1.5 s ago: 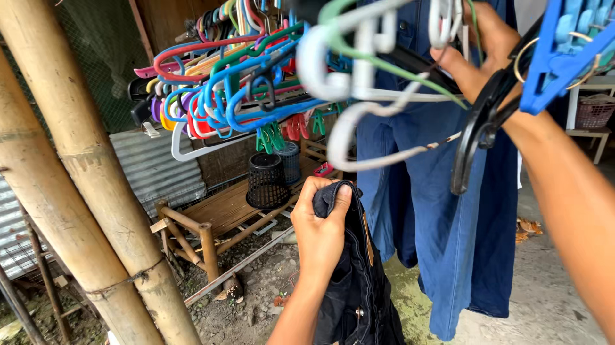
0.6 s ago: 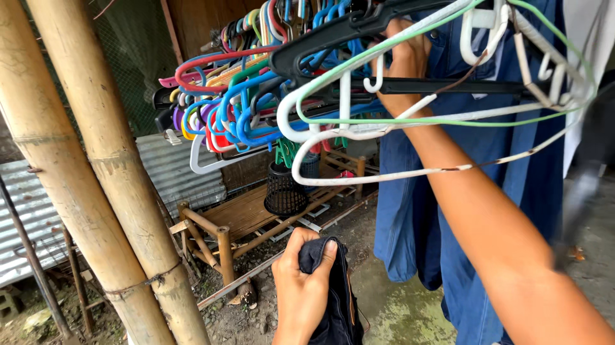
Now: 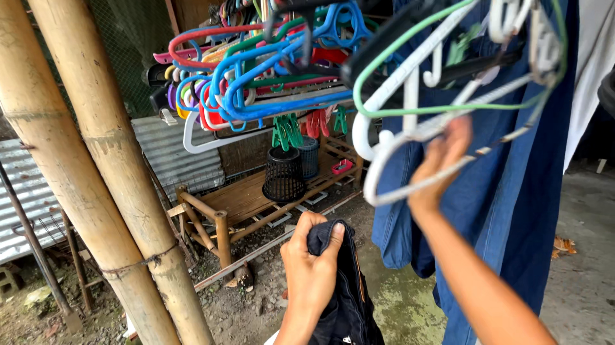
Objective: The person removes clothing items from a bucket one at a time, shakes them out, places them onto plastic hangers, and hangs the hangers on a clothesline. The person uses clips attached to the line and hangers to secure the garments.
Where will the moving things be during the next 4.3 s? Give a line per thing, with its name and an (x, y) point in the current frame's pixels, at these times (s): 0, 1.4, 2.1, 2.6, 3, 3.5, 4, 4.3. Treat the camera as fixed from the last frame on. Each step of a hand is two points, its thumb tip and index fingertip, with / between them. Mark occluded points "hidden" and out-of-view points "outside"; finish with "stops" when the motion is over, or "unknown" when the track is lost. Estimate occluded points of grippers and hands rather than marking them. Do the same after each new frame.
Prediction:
black denim shorts: (344, 292) (336, 300) (321, 298) (320, 326) outside outside outside outside
light blue plastic hanger: (293, 67) (293, 67) (293, 56) (378, 181) outside outside outside outside
left hand: (341, 224)/(329, 235) (332, 237)/(320, 248) (318, 240)/(305, 252) (318, 260)/(306, 267) (337, 331)/(327, 332) outside outside outside
right hand: (427, 133)/(445, 109) (421, 81)/(437, 55) (368, 75)/(372, 59) (376, 135)/(375, 131) outside outside outside outside

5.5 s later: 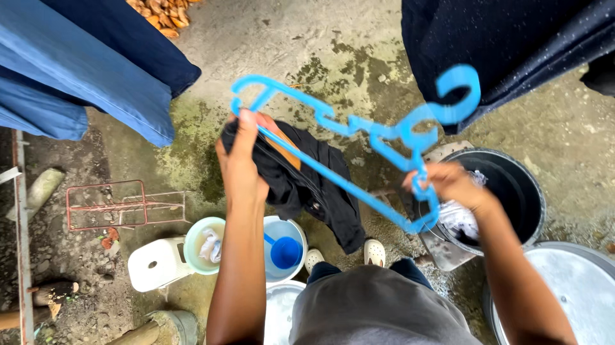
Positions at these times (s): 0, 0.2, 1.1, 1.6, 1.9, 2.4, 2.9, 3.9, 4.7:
black denim shorts: (307, 182) (307, 174) (294, 178) (285, 171) (289, 176) (300, 175) (267, 197) (273, 161) (297, 181)
light blue plastic hanger: (351, 139) (359, 107) (289, 89) (293, 79) (290, 84) (311, 86) (304, 101) (297, 29) (288, 95)
left hand: (246, 116)/(260, 126) (232, 96)/(251, 108) (146, 149)/(174, 145) (140, 145)/(168, 142) (144, 145)/(171, 142) (178, 156)/(204, 149) (161, 158)/(187, 158) (138, 118)/(176, 112) (147, 167)/(176, 163)
right hand: (418, 185)/(407, 189) (365, 247)/(355, 229) (422, 147)/(430, 121) (405, 153)/(401, 146) (408, 154)/(407, 145) (429, 132)/(436, 109) (414, 172)/(407, 161) (329, 217)/(330, 207) (423, 133)/(427, 124)

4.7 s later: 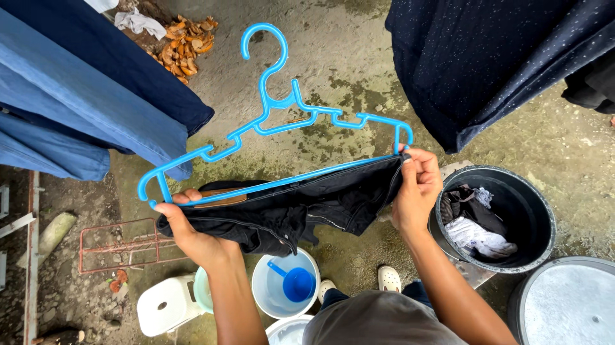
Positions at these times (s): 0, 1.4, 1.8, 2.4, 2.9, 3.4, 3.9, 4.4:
black denim shorts: (293, 211) (309, 210) (312, 210) (320, 217) (332, 222) (329, 229) (281, 211) (278, 192)
light blue plastic hanger: (279, 134) (289, 128) (295, 128) (287, 140) (286, 153) (305, 111) (288, 103) (283, 68)
left hand: (155, 210)/(181, 204) (196, 184)/(197, 186) (201, 182)/(202, 186) (200, 181)/(203, 182) (196, 188)/(212, 191) (213, 166)/(227, 173) (186, 165)/(204, 172) (153, 140)/(186, 145)
right hand: (406, 157)/(408, 148) (433, 153)/(433, 138) (438, 151)/(453, 117) (449, 168)/(444, 151) (452, 199)/(440, 190) (425, 201)/(417, 197) (385, 255)/(371, 224) (336, 261)/(329, 247)

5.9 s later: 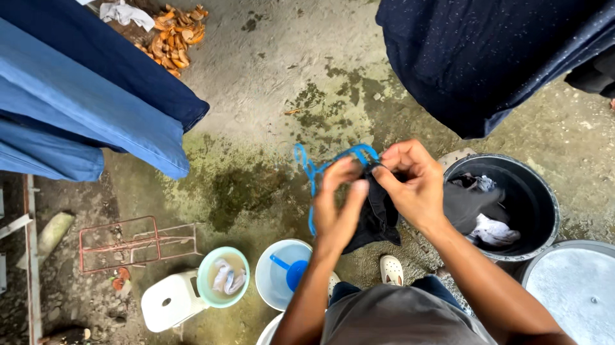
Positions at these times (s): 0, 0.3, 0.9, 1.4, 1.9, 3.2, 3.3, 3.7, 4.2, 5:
black denim shorts: (375, 213) (375, 221) (382, 240) (342, 195) (415, 155) outside outside (459, 84) stops
light blue plastic hanger: (322, 172) (314, 186) (321, 179) (352, 143) (431, 59) hidden hidden hidden hidden hidden
left hand: (358, 185)/(344, 163) (380, 181)/(368, 164) (369, 193)/(365, 170) (437, 216)/(432, 200) (346, 143)/(344, 140) outside outside (369, 65)/(368, 59) (393, 137)/(396, 136) (448, 232)/(448, 231)
right hand: (378, 168)/(388, 156) (385, 178)/(387, 168) (392, 204)/(383, 198) (403, 179)/(382, 154) (538, 142)/(536, 94) unknown

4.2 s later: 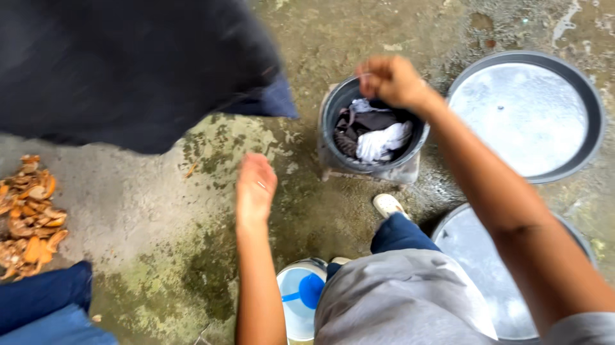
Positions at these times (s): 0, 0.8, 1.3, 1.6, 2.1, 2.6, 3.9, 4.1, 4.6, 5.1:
white cloth with blue lettering: (382, 142) (382, 142) (382, 142) (381, 132) (382, 153) (422, 198) (602, 301) (560, 283) (511, 263) (523, 229)
left hand: (250, 163)/(252, 158) (363, 169)/(364, 167) (370, 167)/(370, 165) (371, 164)/(369, 162) (350, 145)/(359, 141) (367, 182)/(387, 177) outside (578, 339)/(598, 340) (520, 289)/(531, 289) (509, 186)/(502, 176)
right hand: (364, 82)/(358, 76) (386, 150)/(379, 137) (391, 137)/(386, 128) (396, 137)/(390, 128) (425, 174)/(432, 138) (455, 199)/(459, 177) (547, 246)/(547, 255) (520, 238)/(516, 237) (476, 221)/(475, 219) (579, 216)/(555, 205)

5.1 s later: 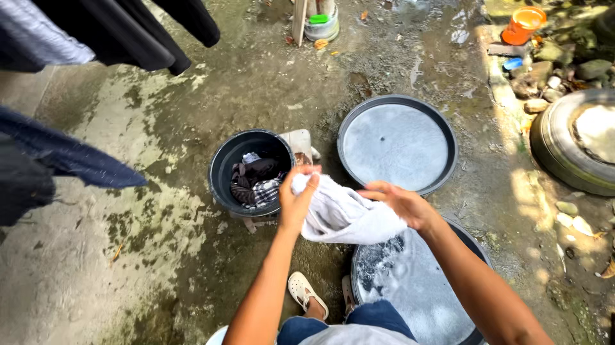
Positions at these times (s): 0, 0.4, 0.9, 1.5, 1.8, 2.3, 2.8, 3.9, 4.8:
white cloth with blue lettering: (344, 213) (303, 181) (189, 247) (54, 342) outside outside outside outside outside
left hand: (321, 177)/(317, 170) (279, 222)/(250, 170) (142, 234)/(119, 227) outside outside unknown
right hand: (390, 192)/(372, 188) (329, 153)/(316, 149) (180, 231)/(147, 195) outside outside outside unknown

